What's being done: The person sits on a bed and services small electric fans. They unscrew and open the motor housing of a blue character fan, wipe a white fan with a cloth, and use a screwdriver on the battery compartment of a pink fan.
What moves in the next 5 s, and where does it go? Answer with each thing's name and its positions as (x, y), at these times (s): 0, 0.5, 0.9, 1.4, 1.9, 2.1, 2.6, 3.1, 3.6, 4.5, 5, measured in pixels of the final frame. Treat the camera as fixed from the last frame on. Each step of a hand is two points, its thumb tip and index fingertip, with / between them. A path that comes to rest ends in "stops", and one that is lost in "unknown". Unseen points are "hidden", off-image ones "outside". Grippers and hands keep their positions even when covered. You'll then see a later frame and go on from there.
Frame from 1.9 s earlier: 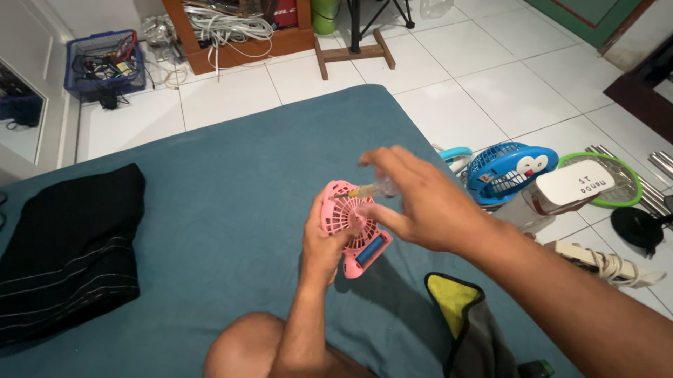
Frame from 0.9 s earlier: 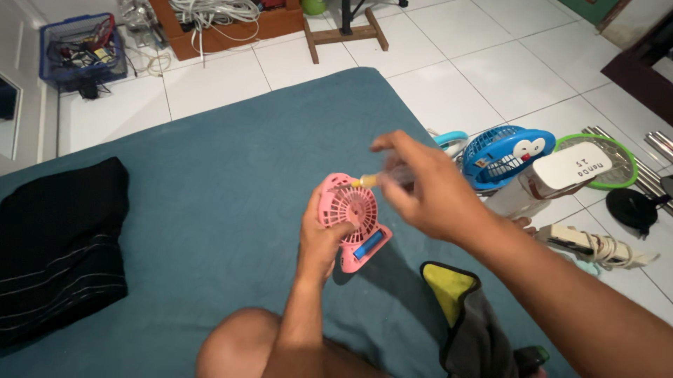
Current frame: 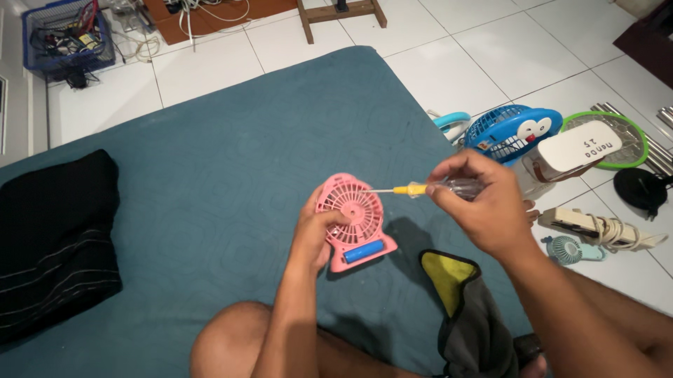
pink portable fan: (353, 220) (368, 229) (369, 221) (351, 205) (340, 202) (332, 198) (334, 200) (336, 200) (335, 200) (338, 212) (324, 198)
yellow and clear screwdriver: (423, 190) (433, 195) (425, 192) (413, 193) (398, 193) (391, 193) (390, 190) (379, 196) (384, 197) (382, 194) (440, 223)
blue cylindrical battery: (364, 251) (372, 259) (375, 251) (360, 227) (350, 224) (344, 220) (346, 221) (355, 224) (359, 223) (350, 236) (348, 228)
left hand: (345, 219)/(340, 181) (362, 232)/(360, 191) (367, 226)/(363, 187) (360, 213)/(347, 173) (345, 211)/(331, 169) (336, 210)/(321, 168) (337, 211)/(322, 168) (335, 208)/(321, 166) (332, 210)/(318, 166) (338, 216)/(332, 171) (308, 203)/(298, 166)
right hand: (431, 189)/(438, 180) (445, 196)/(449, 189) (435, 196)/(441, 190) (424, 198)/(423, 194) (411, 198)/(403, 201) (401, 199)/(392, 191) (401, 194)/(388, 189) (389, 201)/(380, 191) (392, 204)/(383, 192) (397, 221)/(376, 201) (451, 232)/(444, 216)

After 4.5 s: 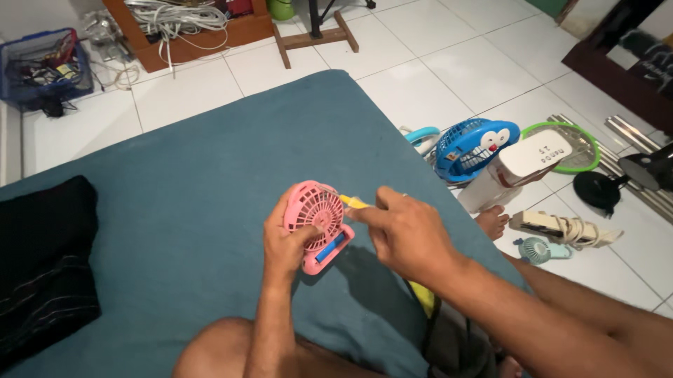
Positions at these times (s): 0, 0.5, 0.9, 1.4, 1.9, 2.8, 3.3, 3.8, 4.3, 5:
pink portable fan: (318, 224) (303, 211) (301, 208) (296, 210) (297, 213) (303, 206) (335, 181) (339, 177) (329, 187) (317, 192)
yellow and clear screwdriver: (356, 204) (412, 228) (389, 235) (404, 219) (371, 222) (389, 218) (401, 208) (398, 204) (369, 223) (365, 210)
blue cylindrical battery: (330, 247) (327, 238) (323, 233) (294, 234) (318, 247) (335, 239) (347, 221) (349, 217) (342, 216) (347, 210)
left hand: (317, 228)/(310, 186) (288, 216)/(278, 182) (289, 209)/(273, 180) (267, 198)/(278, 180) (269, 215)/(263, 176) (332, 249)/(323, 204) (342, 222)/(337, 198) (351, 227)/(330, 187) (330, 212)/(319, 203) (339, 213)/(317, 198)
right hand: (371, 228)/(351, 210) (423, 236)/(416, 221) (396, 245)/(392, 232) (395, 233)/(391, 219) (346, 261)/(344, 219) (355, 257)/(361, 209) (376, 224)/(371, 203) (380, 216)/(375, 198) (359, 233)/(360, 211) (354, 218)/(355, 203)

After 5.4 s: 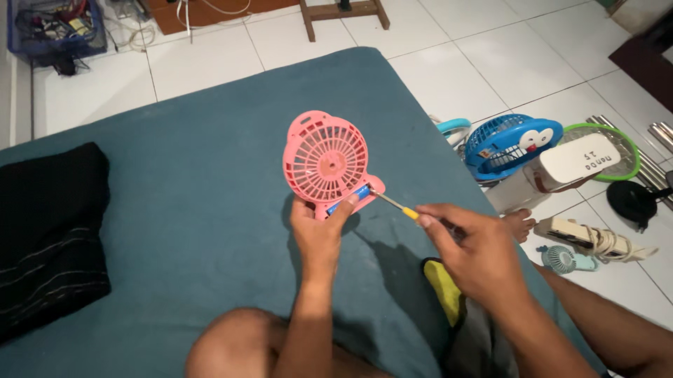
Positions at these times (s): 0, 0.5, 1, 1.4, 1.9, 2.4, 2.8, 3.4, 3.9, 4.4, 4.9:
pink portable fan: (329, 167) (340, 170) (336, 172) (323, 171) (319, 168) (314, 167) (296, 169) (256, 176) (295, 184) (330, 176) (329, 173)
yellow and clear screwdriver: (416, 217) (416, 215) (422, 219) (411, 216) (381, 233) (372, 227) (360, 233) (331, 249) (371, 208) (369, 204) (394, 235)
blue cylindrical battery: (351, 200) (366, 202) (367, 199) (354, 201) (350, 197) (344, 195) (333, 194) (307, 184) (345, 177) (360, 198) (384, 230)
left hand: (351, 199)/(324, 175) (350, 199)/(335, 182) (350, 200)/(334, 180) (322, 193)/(320, 178) (314, 191)/(321, 180) (308, 190)/(312, 178) (295, 193)/(296, 180) (274, 195)/(277, 193) (301, 195)/(296, 183) (338, 199)/(328, 182) (319, 200)/(326, 175)
right hand: (428, 222)/(425, 213) (422, 217)/(418, 212) (427, 222)/(416, 216) (420, 223)/(415, 210) (381, 233)/(377, 222) (375, 236)/(375, 227) (361, 231)/(350, 229) (338, 259)/(331, 235) (374, 218)/(370, 201) (347, 204)/(352, 202) (378, 243)/(387, 241)

